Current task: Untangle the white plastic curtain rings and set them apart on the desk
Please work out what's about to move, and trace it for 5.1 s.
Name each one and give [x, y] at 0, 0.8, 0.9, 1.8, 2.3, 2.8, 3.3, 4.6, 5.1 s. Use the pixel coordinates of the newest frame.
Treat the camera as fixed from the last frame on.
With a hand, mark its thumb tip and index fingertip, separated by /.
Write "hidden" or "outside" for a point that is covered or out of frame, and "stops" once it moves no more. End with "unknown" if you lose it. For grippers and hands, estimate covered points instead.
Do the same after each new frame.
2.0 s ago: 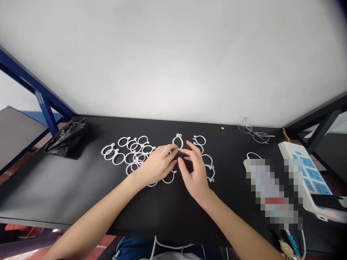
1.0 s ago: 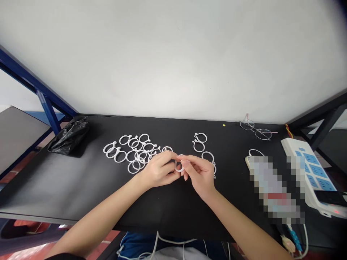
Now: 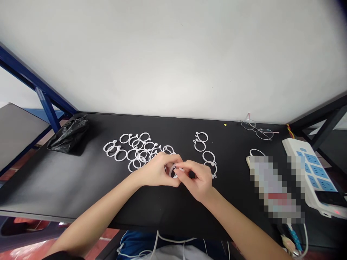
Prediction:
white plastic curtain ring: [175, 171] [182, 169] [180, 169] [180, 170] [174, 161] [172, 162] [172, 162] hidden hidden
white plastic curtain ring: [202, 136] [202, 136] [202, 136] [202, 136] [202, 136] [202, 136] [203, 142] [178, 157] [181, 159]
left hand: [175, 180]/[178, 174] [184, 162]/[175, 176] [180, 160]/[175, 176] [179, 161]/[176, 176] [187, 163]/[176, 159] [182, 161]/[176, 160] [183, 162]/[176, 160] [184, 162]/[186, 152] [186, 163]/[189, 154]
right hand: [178, 169]/[177, 170] [186, 161]/[190, 176] [186, 160]/[189, 176] [185, 159]/[187, 175] [187, 150]/[186, 143] [190, 149]/[191, 143] [191, 148]/[193, 142] [184, 156]/[180, 151] [187, 155]/[185, 154]

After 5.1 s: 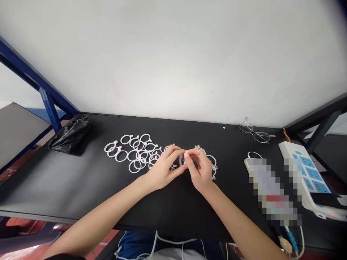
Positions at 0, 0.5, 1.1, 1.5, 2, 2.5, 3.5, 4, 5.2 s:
white plastic curtain ring: [183, 159] [184, 157] [178, 156] [174, 157] [174, 159] stops
white plastic curtain ring: [200, 151] [200, 151] [200, 151] [200, 151] [200, 151] [200, 151] [200, 151] [198, 152] [185, 156]
left hand: [186, 164]/[189, 155] [187, 163]/[190, 157] [183, 156]/[184, 152] [179, 153]/[179, 160] [177, 155]/[177, 163] [177, 157]/[176, 164] [180, 159]/[178, 162] [183, 166]/[177, 157] [186, 164]/[184, 149]
right hand: [187, 157]/[185, 155] [190, 155]/[188, 158] [187, 153]/[184, 156] [183, 157]/[180, 157] [184, 160]/[185, 170] [183, 160]/[184, 168] [189, 153]/[189, 161] [195, 152]/[190, 149] [187, 153]/[187, 150]

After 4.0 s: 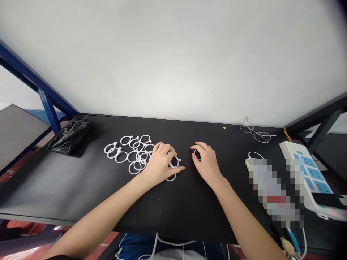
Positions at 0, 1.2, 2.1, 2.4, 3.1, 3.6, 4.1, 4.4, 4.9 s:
white plastic curtain ring: [198, 153] [185, 157] [177, 153] [170, 157] [173, 160] [174, 163] [174, 165] [174, 165] [173, 163]
left hand: [183, 167]/[177, 158] [186, 165]/[184, 149] [181, 158]/[182, 148] [179, 154]/[177, 157] [177, 152]/[178, 162] [178, 154]/[178, 164] [179, 156]/[178, 166] [179, 156]/[177, 167] [177, 154]/[177, 164]
right hand: [195, 153]/[190, 150] [187, 154]/[187, 151] [184, 155]/[183, 154] [180, 161]/[180, 160] [183, 162]/[186, 172] [182, 165]/[186, 175] [182, 167]/[185, 177] [182, 168]/[184, 178] [181, 165]/[184, 175]

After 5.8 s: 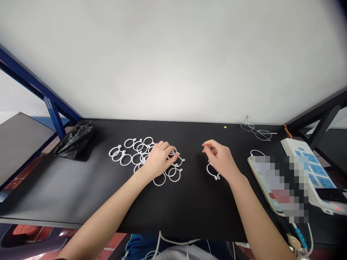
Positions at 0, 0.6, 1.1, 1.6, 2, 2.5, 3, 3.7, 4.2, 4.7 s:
white plastic curtain ring: [211, 159] [205, 157] [196, 152] [188, 159] [188, 159] [185, 163] [179, 169] [174, 170] [174, 171] [174, 172]
left hand: [178, 153]/[175, 153] [175, 152]/[174, 150] [180, 156]/[180, 145] [184, 161]/[180, 164] [184, 162]/[181, 164] [189, 167]/[189, 163] [190, 169]/[185, 168] [176, 160]/[177, 170] [174, 160]/[177, 171] [173, 160]/[176, 173]
right hand: [206, 148]/[203, 148] [199, 149]/[200, 152] [194, 152]/[192, 154] [189, 151]/[189, 153] [192, 147]/[197, 161] [191, 154]/[195, 165] [186, 165]/[189, 174] [185, 166]/[189, 179] [184, 169]/[188, 181] [183, 171]/[188, 184]

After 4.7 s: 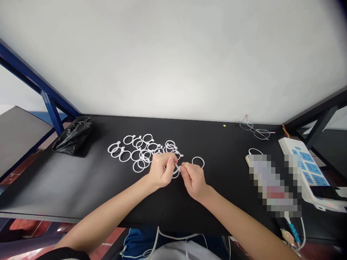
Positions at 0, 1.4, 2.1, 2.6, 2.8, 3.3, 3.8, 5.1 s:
white plastic curtain ring: [173, 168] [175, 153] [180, 146] stops
white plastic curtain ring: [198, 162] [197, 161] [193, 153] [186, 151] [185, 151] [182, 150] [183, 150] [176, 158]
left hand: [173, 157]/[175, 169] [184, 156]/[178, 157] [179, 154]/[178, 154] [183, 159]/[187, 152] [181, 156]/[184, 155] [178, 150]/[181, 148] [180, 151]/[182, 149] [178, 154]/[180, 159]
right hand: [182, 167]/[187, 180] [192, 149]/[193, 153] [193, 153]/[187, 153] [187, 153]/[188, 155] [185, 155]/[188, 157] [188, 149]/[186, 149] [190, 149]/[190, 158] [185, 159]/[187, 168]

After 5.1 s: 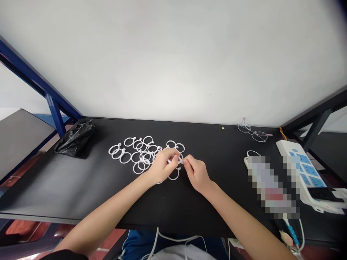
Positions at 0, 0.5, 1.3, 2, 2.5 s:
left hand: [177, 156]/[179, 161] [178, 157]/[180, 161] [180, 159]/[179, 164] [181, 156]/[179, 155] [174, 157]/[171, 151]
right hand: [184, 161]/[187, 170] [184, 160]/[188, 171] [185, 162]/[189, 173] [187, 157]/[185, 157] [187, 157]/[187, 150]

